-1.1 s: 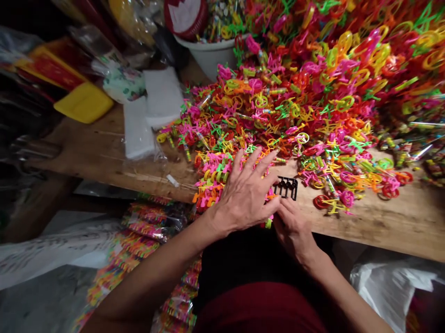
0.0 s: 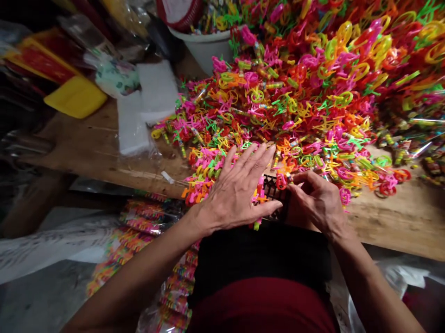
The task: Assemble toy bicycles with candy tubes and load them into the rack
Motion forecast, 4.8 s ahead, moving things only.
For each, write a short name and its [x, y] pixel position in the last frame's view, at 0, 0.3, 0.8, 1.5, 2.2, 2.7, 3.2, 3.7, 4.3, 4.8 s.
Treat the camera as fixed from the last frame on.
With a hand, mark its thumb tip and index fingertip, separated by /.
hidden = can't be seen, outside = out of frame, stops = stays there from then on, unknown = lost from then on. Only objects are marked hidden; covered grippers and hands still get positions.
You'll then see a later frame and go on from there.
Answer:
orange toy bicycle with pink handlebars: [283, 178] [287, 177] [283, 182] [267, 183] hidden hidden hidden hidden hidden hidden
orange toy bicycle with green handlebars: hidden hidden hidden hidden hidden [280, 185] [288, 175] [297, 176] [321, 140] [290, 188]
left hand: [277, 200]/[275, 150] [262, 176]/[275, 151] [263, 172]/[271, 161] [262, 171]/[273, 151] [261, 169]/[266, 166] [266, 160]/[270, 153] [266, 175]/[272, 151] [261, 180]/[270, 154] [261, 179]/[269, 155] [265, 180]/[274, 154]
right hand: [290, 183]/[291, 182] [289, 188]/[291, 189] [282, 186]/[275, 182] [271, 183]/[263, 183] [279, 158]/[279, 155] [293, 195]/[293, 191] [293, 184]/[297, 187] [297, 177]/[298, 186] [307, 158]/[303, 167] [287, 197]/[293, 191]

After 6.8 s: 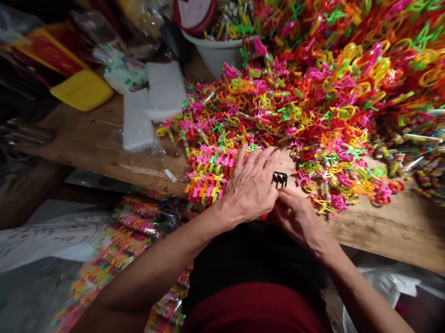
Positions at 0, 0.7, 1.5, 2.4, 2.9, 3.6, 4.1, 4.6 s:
orange toy bicycle with green handlebars: [266, 209] [256, 213] stops
yellow toy bicycle with pink and red wheels: hidden hidden [285, 188] [276, 175] [268, 173] [274, 177] [266, 175] hidden
left hand: [271, 183]/[279, 152] [268, 186]/[275, 153] [278, 183]/[276, 154] [262, 168]/[269, 164] [261, 167]/[269, 161] [259, 167]/[271, 156] [269, 175]/[279, 163] [268, 174]/[275, 164]
right hand: [275, 198]/[268, 200] [285, 137]/[280, 135] [297, 200]/[294, 198] [274, 180]/[274, 188] [271, 176]/[266, 183] [271, 182]/[272, 189] [273, 181]/[264, 176] [289, 145]/[289, 152]

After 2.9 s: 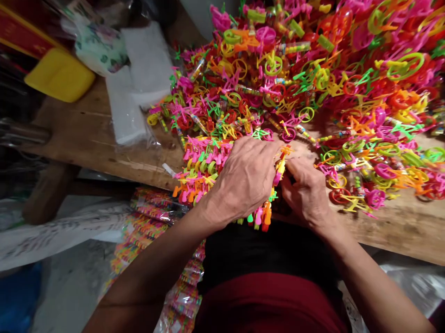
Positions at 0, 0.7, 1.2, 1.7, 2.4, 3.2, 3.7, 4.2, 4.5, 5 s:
pink toy bicycle with yellow handlebars: hidden hidden hidden hidden [310, 210] [281, 194] [261, 206] stops
yellow toy bicycle with pink handlebars: hidden hidden hidden hidden hidden hidden hidden [345, 187] [291, 184] [308, 188]
left hand: [272, 160]/[282, 149] [269, 160]/[285, 142] [283, 170]/[296, 152] [281, 169]/[290, 153] [290, 165]/[293, 131] [311, 181]/[302, 133] [300, 177]/[299, 139] [268, 171]/[285, 139] [262, 170]/[284, 137] [271, 156]/[276, 146]
right hand: [285, 168]/[279, 177] [284, 175]/[286, 185] [287, 174]/[276, 169] [309, 125]/[308, 134] [309, 207]/[311, 201] [280, 198]/[269, 201] [357, 204]/[338, 193] [366, 186]/[350, 184] [307, 198]/[299, 190] [302, 193]/[304, 191]

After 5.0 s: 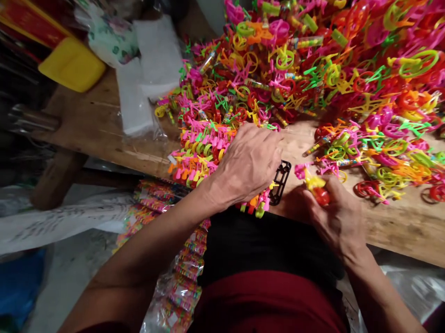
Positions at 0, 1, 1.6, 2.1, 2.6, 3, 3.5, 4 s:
yellow toy bicycle with pink handlebars: [313, 184] [281, 156] [276, 168] stops
left hand: [278, 150]/[282, 141] [284, 150]/[286, 143] [283, 162]/[293, 141] [283, 147]/[289, 142] [277, 145]/[294, 138] [282, 148]/[287, 148] [280, 147]/[283, 149] [280, 146]/[282, 150]
right hand: [305, 189]/[308, 188] [288, 168]/[277, 160] [322, 125]/[315, 131] [313, 188]/[311, 180] [282, 141]/[272, 147] [287, 136]/[277, 126] [276, 163]/[273, 173] [281, 166]/[276, 167]

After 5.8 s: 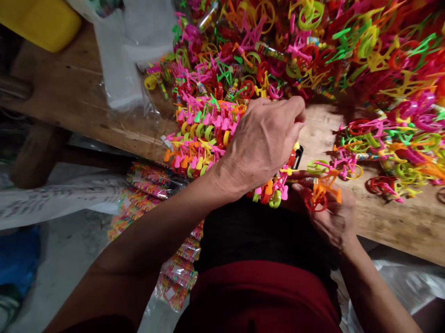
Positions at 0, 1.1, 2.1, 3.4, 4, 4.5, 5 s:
orange toy bicycle with red and lime wheels: [321, 185] [295, 189] hidden [278, 200] stops
green toy bicycle with pink wheel: hidden hidden hidden [315, 154] [313, 157] [313, 157] [309, 163]
left hand: [297, 124]/[301, 129] [310, 196]/[302, 186] [296, 198]/[285, 187] [281, 146]/[303, 112] [269, 154]/[296, 136] [290, 180]/[291, 172] [289, 179]/[291, 173]
right hand: [296, 191]/[292, 194] [285, 190]/[277, 183] [293, 97]/[290, 105] [318, 167]/[304, 158] [290, 168]/[285, 169] [283, 163]/[277, 170] [333, 167]/[321, 160]

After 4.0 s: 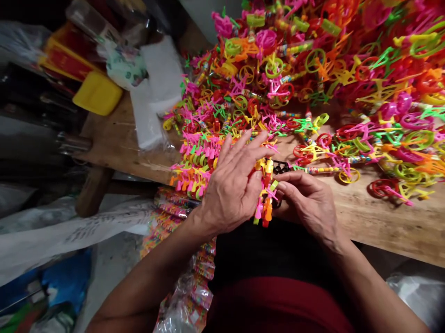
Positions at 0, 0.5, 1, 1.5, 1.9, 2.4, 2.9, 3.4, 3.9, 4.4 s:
green toy bicycle with pink wheel: [302, 170] [302, 170] [301, 175] [306, 171] [300, 176] [321, 184] [294, 170] [287, 172] [280, 170] [281, 167]
left hand: [254, 175]/[275, 156] [279, 194]/[280, 187] [276, 194]/[280, 188] [277, 180]/[289, 135] [276, 180]/[289, 142] [278, 150]/[284, 140] [273, 149]/[276, 154] [274, 148]/[275, 152] [274, 149]/[285, 142] [272, 150]/[281, 148]
right hand: [276, 184]/[275, 184] [271, 179]/[269, 185] [322, 177]/[313, 171] [324, 171]/[317, 166] [316, 185]/[312, 182] [308, 188]/[303, 183] [288, 172]/[281, 172] [286, 174]/[280, 170] [286, 174]/[277, 166] [265, 200]/[265, 192]

